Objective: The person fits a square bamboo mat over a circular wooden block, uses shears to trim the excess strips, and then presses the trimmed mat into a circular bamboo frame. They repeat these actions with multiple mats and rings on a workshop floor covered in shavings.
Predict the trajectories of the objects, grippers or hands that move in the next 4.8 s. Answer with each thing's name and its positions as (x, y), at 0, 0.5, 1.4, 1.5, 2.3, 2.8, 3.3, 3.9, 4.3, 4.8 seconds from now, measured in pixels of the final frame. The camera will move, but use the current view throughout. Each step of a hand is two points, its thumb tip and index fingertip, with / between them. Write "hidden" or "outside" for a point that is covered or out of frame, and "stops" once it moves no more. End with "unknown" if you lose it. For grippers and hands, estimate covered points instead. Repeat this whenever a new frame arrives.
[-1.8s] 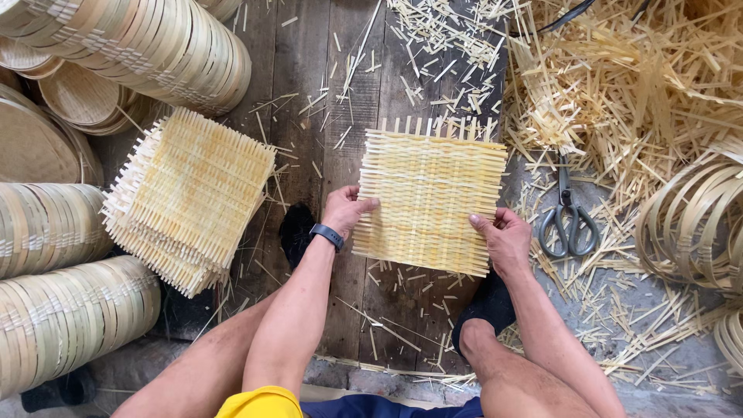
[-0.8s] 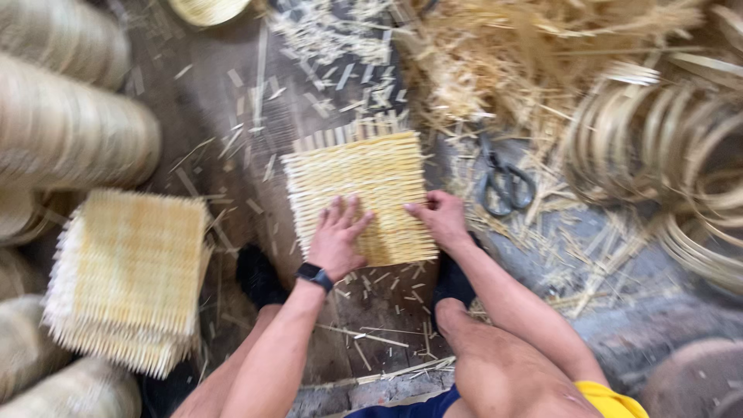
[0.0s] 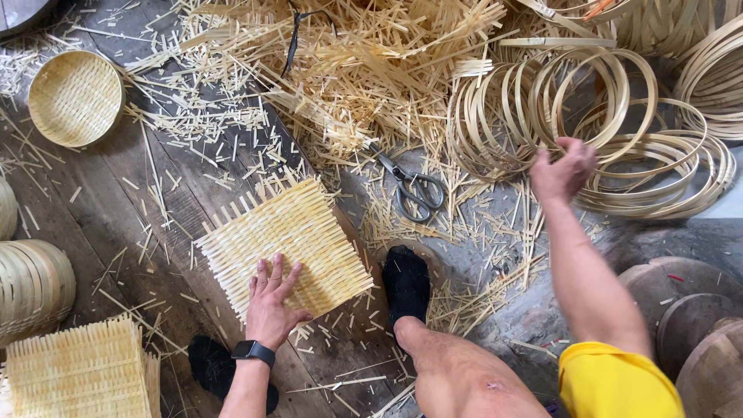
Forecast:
square woven bamboo mat with long fringe: (286, 250) (289, 258) (303, 242) stops
thin bamboo ring: (594, 102) (626, 100) outside outside (196, 314) (231, 317) (222, 281) (276, 260) (276, 256) (279, 262)
left hand: (311, 319)/(300, 260) (316, 314)/(294, 262) (205, 338)/(251, 369) (185, 319)/(236, 371) (114, 309)/(153, 302) (150, 286)/(172, 305) (156, 302)/(168, 275) (249, 274)/(238, 268) stops
right hand: (543, 152)/(557, 144) (549, 142)/(557, 149) (260, 368)/(248, 360) (242, 386)/(235, 380) (307, 208)/(291, 230) (307, 200)/(298, 227) (301, 221)/(306, 212) (328, 219)/(331, 209) stops

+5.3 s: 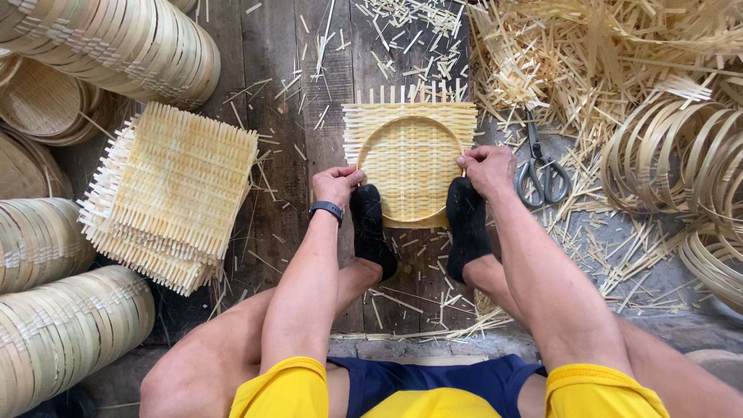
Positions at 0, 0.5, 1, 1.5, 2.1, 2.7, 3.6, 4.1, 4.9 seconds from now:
square woven bamboo mat with long fringe: (410, 163) (417, 147) (418, 145) (418, 164) (416, 169) (409, 172) (415, 149) (395, 183) (416, 169)
thin bamboo ring: (411, 170) (416, 161) (419, 156) (419, 159) (417, 163) (412, 166) (418, 148) (396, 183) (416, 165)
round wooden block with foot: hidden hidden hidden hidden hidden hidden (419, 156) (395, 179) (419, 161)
large metal shears: (537, 164) (537, 164) (537, 164) (537, 164) (537, 164) (537, 164) (537, 164) (516, 178) (529, 190)
left hand: (361, 171)/(356, 168) (402, 118)/(393, 104) (411, 108)/(409, 106) (411, 104)/(404, 115) (408, 107)/(399, 121) (359, 133)/(355, 142) (410, 133)/(405, 114) (376, 228)/(379, 208) (424, 179)/(431, 133)
right hand: (461, 159)/(468, 156) (390, 211)/(386, 154) (395, 196)/(396, 165) (429, 103)/(427, 106) (444, 108)/(447, 137) (369, 123)/(387, 125) (585, 134)/(600, 139) (514, 203)/(536, 185) (511, 198)/(514, 207)

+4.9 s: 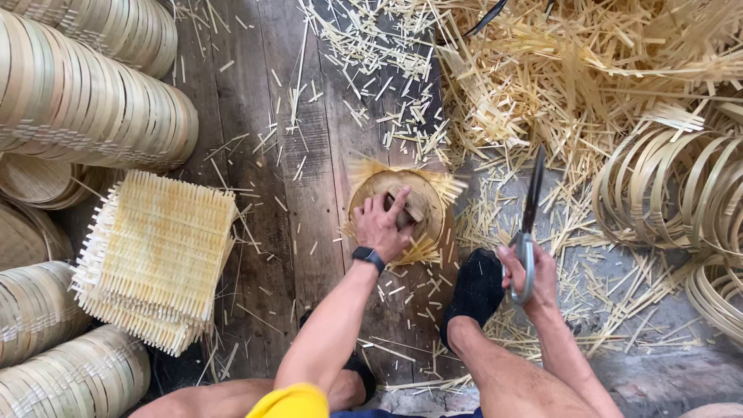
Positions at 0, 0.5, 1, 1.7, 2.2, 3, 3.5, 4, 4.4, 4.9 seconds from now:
square woven bamboo mat with long fringe: (401, 215) (391, 214) (393, 218) (407, 219) (416, 222) (416, 219) (413, 219) (407, 217) (409, 219) (412, 224)
thin bamboo ring: (397, 216) (393, 218) (393, 219) (407, 219) (416, 222) (418, 220) (415, 220) (409, 218) (412, 220) (413, 226)
round wooden block with foot: (399, 211) (393, 217) (395, 219) (408, 218) (417, 220) (418, 218) (417, 220) (412, 217) (412, 220) (414, 226)
large metal shears: (526, 232) (452, 237) (460, 254) (473, 222) (487, 211) (476, 204) (481, 203) (482, 205) (471, 205) (482, 208)
fringed bamboo mat offcut: hidden hidden hidden hidden hidden hidden hidden (463, 198) (476, 211) (473, 218)
left hand: (408, 227)/(409, 183) (412, 247)/(410, 194) (414, 239)/(415, 198) (426, 237)/(386, 191) (424, 246)/(405, 187) (438, 237)/(400, 186) (424, 252)/(415, 188) (426, 234)/(396, 184) (436, 241)/(425, 196) (421, 258)/(438, 220)
right hand: (500, 249)/(506, 256) (437, 250)/(449, 262) (447, 250)/(451, 254) (484, 233)/(500, 225) (499, 214)/(512, 210) (491, 210)/(505, 203) (497, 204)/(512, 203) (493, 208)/(509, 203) (504, 206)/(503, 197) (502, 221)/(514, 204)

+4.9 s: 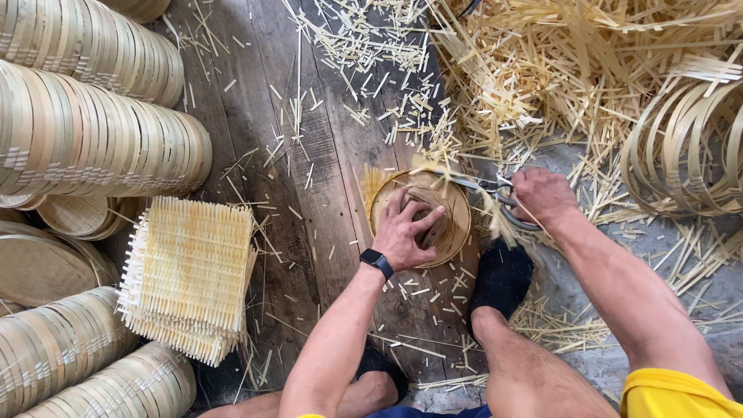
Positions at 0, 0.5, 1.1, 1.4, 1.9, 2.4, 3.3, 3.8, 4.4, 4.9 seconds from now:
large metal shears: (493, 193) (502, 191) (497, 186) (505, 189) (483, 191) (478, 184) (600, 190) (603, 150) (537, 184) (537, 184)
fringed bamboo mat offcut: (485, 203) (479, 186) (471, 178) (492, 173) (498, 201) (490, 202) (579, 147) (540, 91) hidden hidden
left hand: (432, 249)/(445, 209) (444, 224)/(400, 179) (435, 241)/(433, 183) (422, 247)/(447, 202) (408, 248)/(446, 221) (428, 240)/(447, 232) (432, 216)/(425, 188) (435, 222)/(430, 187) (422, 170)/(414, 168) (432, 174)/(424, 171)
right hand: (516, 203)/(527, 184) (516, 198)/(530, 181) (515, 195)/(522, 180) (528, 184)/(536, 184) (515, 185)/(522, 186) (508, 184)/(516, 190) (601, 199)/(637, 216) (590, 166)/(632, 167) (501, 205)/(517, 191) (468, 203)/(478, 204)

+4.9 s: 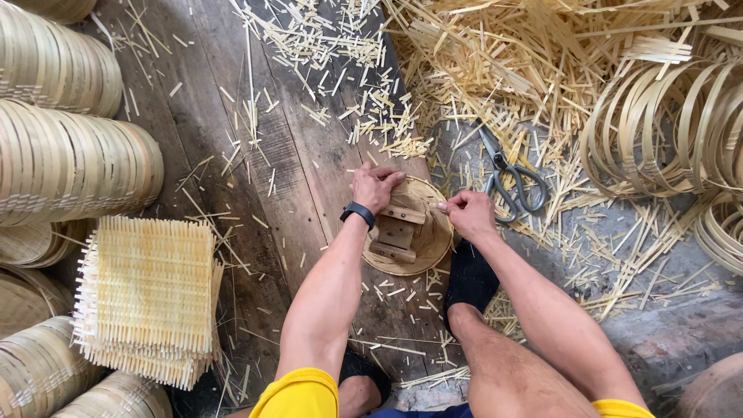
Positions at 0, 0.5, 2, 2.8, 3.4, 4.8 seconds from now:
square woven bamboo mat with long fringe: (405, 225) (401, 232) (382, 223) (389, 222) (279, 151) hidden
thin bamboo ring: (405, 225) (401, 232) (385, 225) (392, 224) (279, 151) hidden
round wooden block with foot: (402, 226) (401, 234) (396, 237) (413, 235) (451, 235) (363, 229)
square woven bamboo mat: (153, 283) (153, 283) (153, 283) (153, 283) (153, 283) (131, 281)
left hand: (402, 177)/(394, 174) (358, 226)/(354, 222) (369, 221)/(362, 205) (357, 240)/(364, 218) (257, 204)/(271, 202) (188, 311)/(166, 301)
right hand: (441, 204)/(451, 205) (443, 229)/(444, 229) (387, 287)/(413, 212) (402, 265)/(431, 207) (461, 257)/(474, 212) (411, 247)/(407, 251)

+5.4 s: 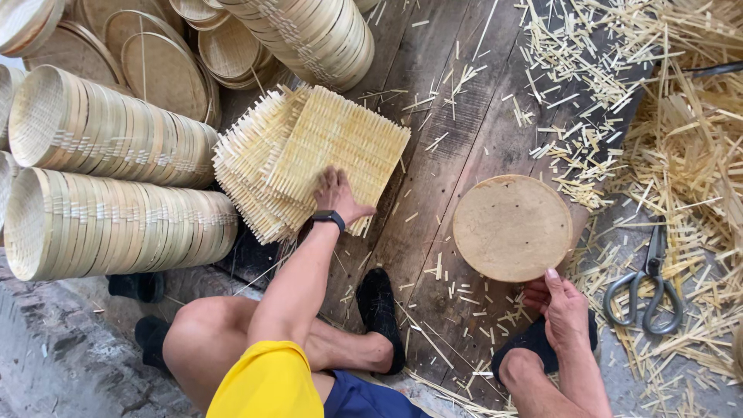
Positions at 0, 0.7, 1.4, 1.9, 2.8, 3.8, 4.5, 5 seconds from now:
square woven bamboo mat: (339, 151) (343, 118) (516, 235) (525, 229) (521, 220) (528, 229) (538, 257) (538, 257)
square woven bamboo mat: (329, 168) (365, 166) stops
thin bamboo ring: hidden hidden hidden hidden outside outside (610, 378) (570, 371)
left hand: (372, 209)/(341, 165) (338, 153)/(349, 136) (465, 218)/(452, 198) (486, 223)/(493, 180) (496, 276)/(533, 237) (517, 280)/(535, 234) (580, 236)/(591, 263) (541, 194)/(532, 253)
right hand: (550, 274)/(538, 280) (563, 275)/(552, 275) (569, 261)/(572, 257) (576, 256)/(580, 256) outside outside (592, 283)/(602, 261) (550, 260)/(553, 250)

